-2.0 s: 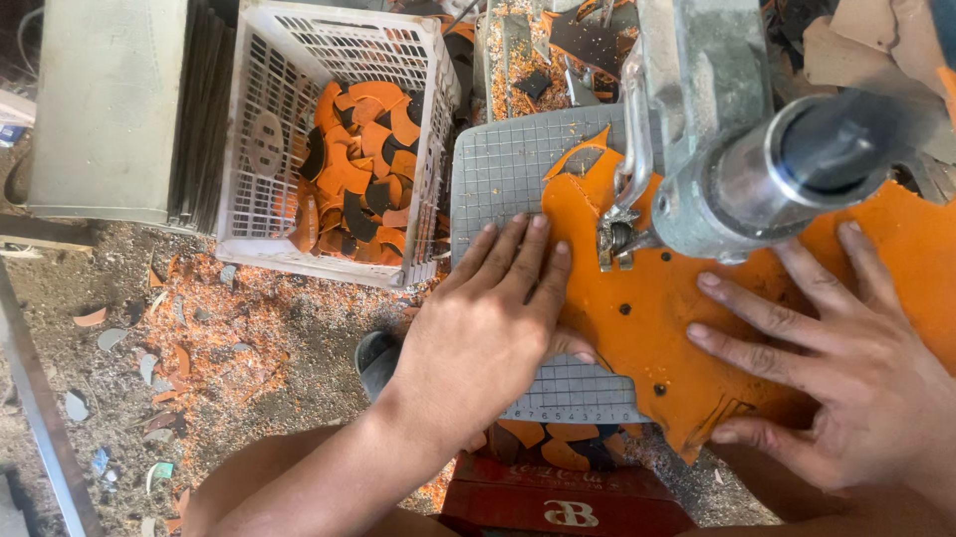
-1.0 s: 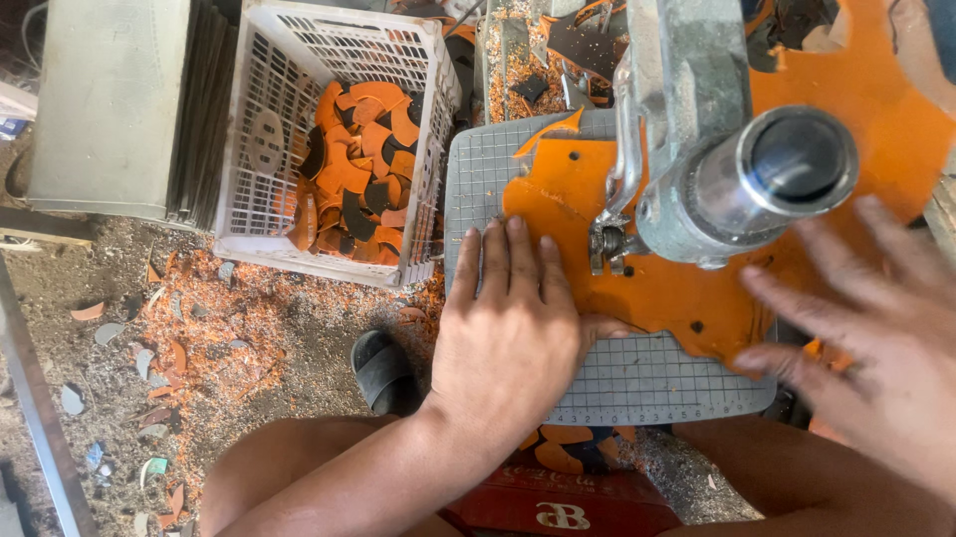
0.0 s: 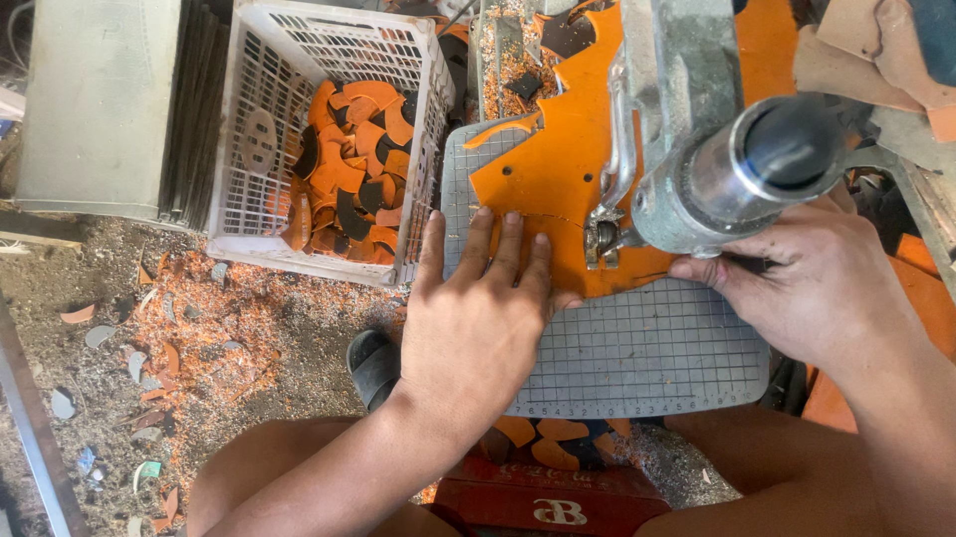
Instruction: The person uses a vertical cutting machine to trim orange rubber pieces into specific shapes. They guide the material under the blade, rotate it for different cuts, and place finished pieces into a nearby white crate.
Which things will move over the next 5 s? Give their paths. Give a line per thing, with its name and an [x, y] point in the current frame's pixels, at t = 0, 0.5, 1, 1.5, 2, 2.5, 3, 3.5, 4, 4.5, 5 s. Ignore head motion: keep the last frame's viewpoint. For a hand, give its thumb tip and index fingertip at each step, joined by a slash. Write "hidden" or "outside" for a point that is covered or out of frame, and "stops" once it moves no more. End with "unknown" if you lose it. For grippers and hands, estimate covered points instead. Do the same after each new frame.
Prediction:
large orange rubber sheet: [597, 157] [564, 110] [534, 113] [527, 107] [526, 95] [529, 86] [599, 78] [804, 190] [742, 379] [817, 367] [797, 360]
left hand: [572, 294]/[536, 241] [550, 332]/[541, 276] [564, 329]/[551, 274] [565, 317]/[546, 265] [565, 304]/[546, 246] [564, 291]/[548, 231] [545, 361]/[511, 300] [599, 430]/[585, 351] [579, 381]/[552, 291] [583, 383]/[545, 290] [586, 373]/[544, 280]
right hand: [698, 267]/[687, 254] [701, 190]/[710, 184] [649, 269]/[659, 261] [634, 244]/[647, 243] [651, 233]/[649, 228] [652, 215]/[650, 221] [690, 242]/[713, 215] [636, 352]/[663, 245] [723, 438]/[708, 288] [616, 505]/[607, 365] [665, 390]/[650, 270]

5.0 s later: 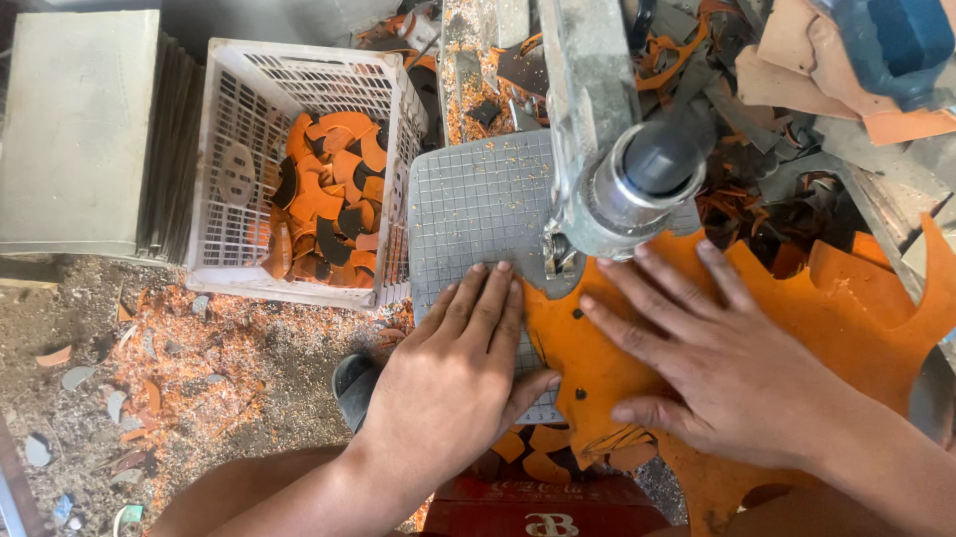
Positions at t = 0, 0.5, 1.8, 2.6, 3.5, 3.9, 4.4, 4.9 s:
large orange rubber sheet: [739, 351] [717, 337] [663, 360] [640, 346] [649, 322] [654, 315] [646, 312] [641, 344]
left hand: [549, 374]/[507, 288] [537, 367]/[509, 286] [556, 447]/[516, 362] [536, 409]/[503, 332] [580, 399]/[527, 332] [587, 400]/[536, 335] [553, 380]/[524, 308] [516, 361]/[508, 288]
right hand: [627, 388]/[607, 275] [633, 481]/[619, 361] [663, 530]/[642, 411] [627, 516]/[623, 391] [706, 472]/[663, 347] [734, 455]/[668, 318] [682, 479]/[653, 331] [660, 478]/[651, 364]

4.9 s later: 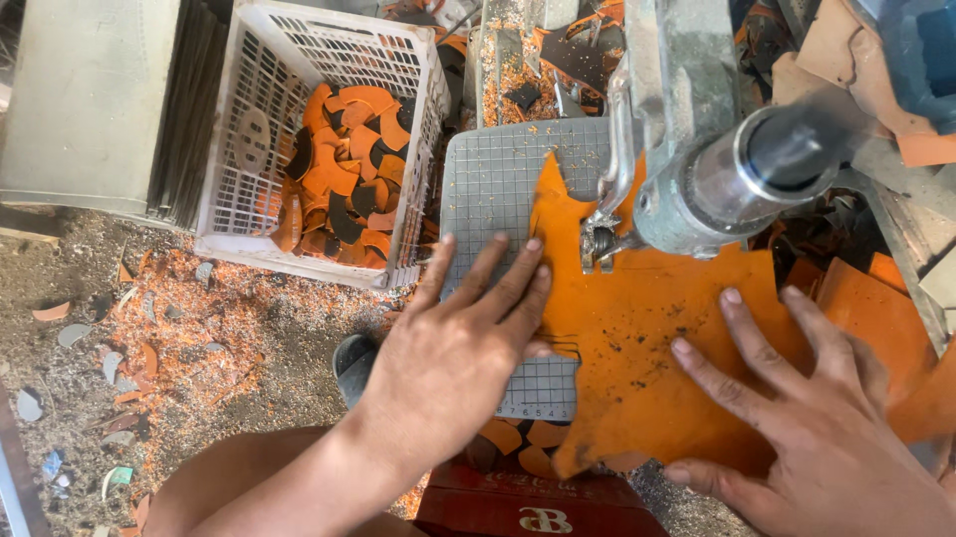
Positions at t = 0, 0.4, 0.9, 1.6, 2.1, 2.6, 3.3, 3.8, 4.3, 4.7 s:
large orange rubber sheet: [672, 343] [651, 362] [574, 363] [538, 325] [535, 315] [528, 296] [522, 259] [519, 236] [522, 215] [516, 182]
left hand: [542, 353]/[538, 276] [521, 306]/[534, 251] [482, 262]/[488, 209] [520, 494]/[511, 384] [535, 453]/[521, 379] [522, 414]/[517, 358] [467, 333]/[485, 299] [456, 281]/[481, 248] [457, 221]/[490, 170] [474, 122]/[506, 72]
right hand: [677, 480]/[677, 364] [729, 469]/[671, 379] [724, 363]/[701, 288] [719, 378]/[700, 334] [717, 349]/[692, 308] [718, 330]/[692, 291] [677, 325]/[673, 277] [666, 314]/[669, 270] [656, 316]/[669, 271] [634, 320]/[657, 268]

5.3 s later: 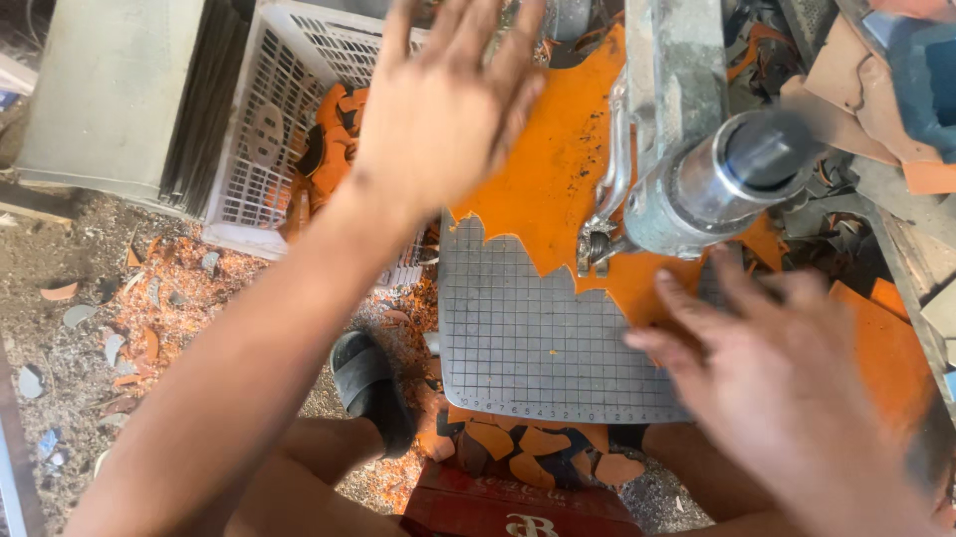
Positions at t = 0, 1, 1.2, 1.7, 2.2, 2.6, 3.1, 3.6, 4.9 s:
large orange rubber sheet: [545, 172] [571, 133] [578, 129] [629, 151] [645, 192] [643, 192] [644, 191] [638, 181] [611, 129]
left hand: [529, 104]/[531, 32] [542, 270]/[541, 204] [544, 253]/[546, 190] [597, 395]/[559, 341] [565, 368]/[544, 308] [568, 352]/[549, 290] [550, 321]/[550, 260] [569, 300]/[553, 238] [570, 230]/[569, 165]
right hand: [649, 347]/[665, 287] [633, 351]/[641, 280] [619, 346]/[642, 274] [618, 349]/[638, 277] [618, 367]/[644, 304] [624, 343]/[651, 282] [618, 322]/[649, 263] [631, 304]/[652, 258] [652, 239]/[666, 215]

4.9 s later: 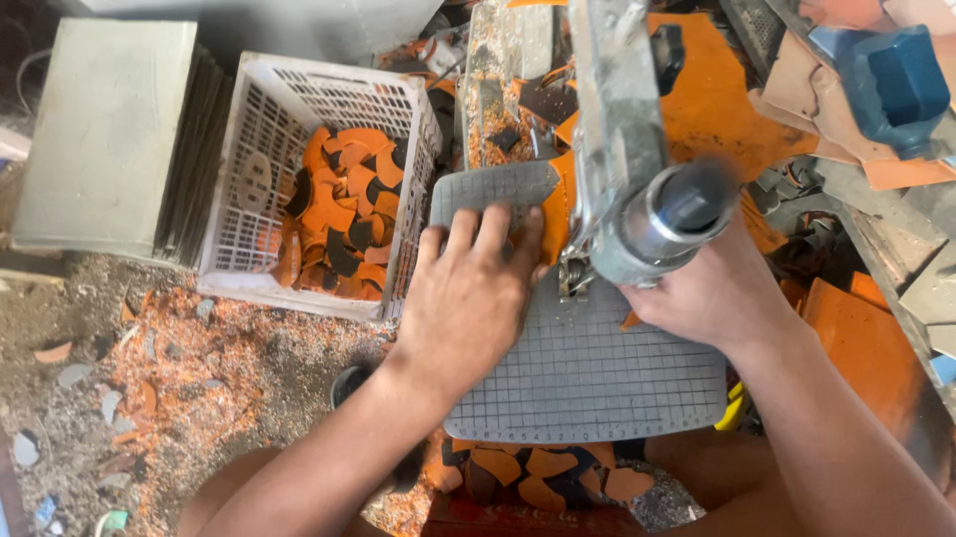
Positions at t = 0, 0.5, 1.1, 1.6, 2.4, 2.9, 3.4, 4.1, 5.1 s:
large orange rubber sheet: [565, 172] [543, 97] [487, 218] [501, 259] [486, 267] [486, 256] [467, 271] [466, 306] [483, 346]
left hand: [538, 266]/[530, 207] [532, 279]/[511, 226] [567, 440]/[561, 411] [510, 430]/[505, 312] [438, 386]/[482, 347] [440, 373]/[483, 339] [471, 378]/[492, 331] [538, 429]/[520, 348] [662, 431]/[577, 354]
right hand: [615, 267]/[624, 244] [799, 170]/[787, 173] [661, 321]/[656, 276] [632, 383]/[638, 330] [598, 342]/[600, 315] [592, 334]/[599, 312] [606, 322]/[607, 298] [607, 296]/[624, 284] [623, 274]/[620, 265]

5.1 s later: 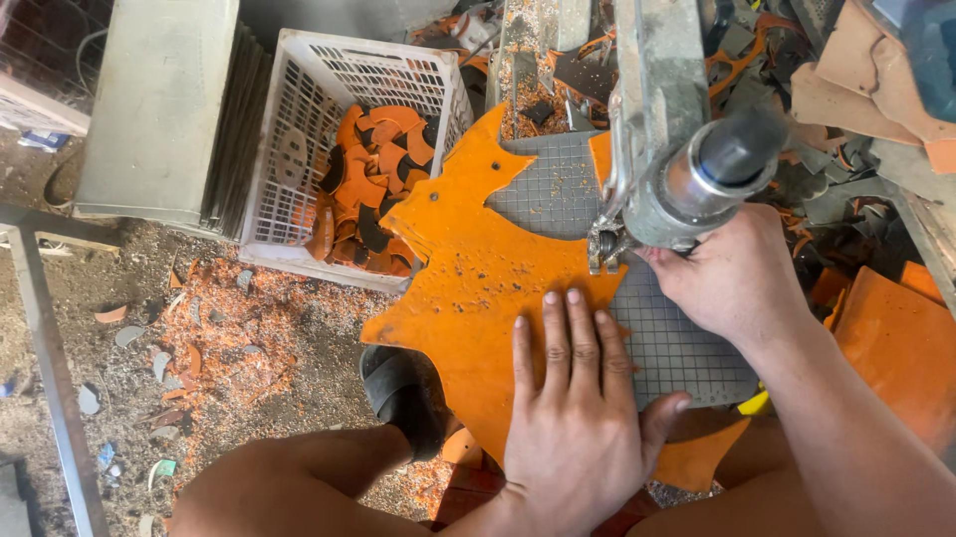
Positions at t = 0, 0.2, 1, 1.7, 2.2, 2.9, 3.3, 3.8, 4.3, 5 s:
large orange rubber sheet: [500, 306] [501, 306] [568, 356] [605, 357] [578, 355] [625, 356] [624, 354] [607, 359] [613, 362] [619, 353]
left hand: [680, 392]/[595, 316] [680, 380]/[599, 308] [479, 318]/[470, 243] [517, 407]/[513, 319] [483, 334]/[500, 315] [543, 410]/[540, 342] [548, 399]/[543, 334] [519, 372]/[524, 338] [531, 378]/[531, 339] [527, 345]/[526, 321]
right hand: [646, 237]/[643, 228] [654, 269]/[654, 248] [730, 332]/[740, 284] [644, 360]/[672, 268] [595, 415]/[628, 318] [656, 393]/[680, 294] [652, 388]/[686, 292] [630, 403]/[678, 313] [638, 402]/[675, 307] [635, 372]/[674, 297]

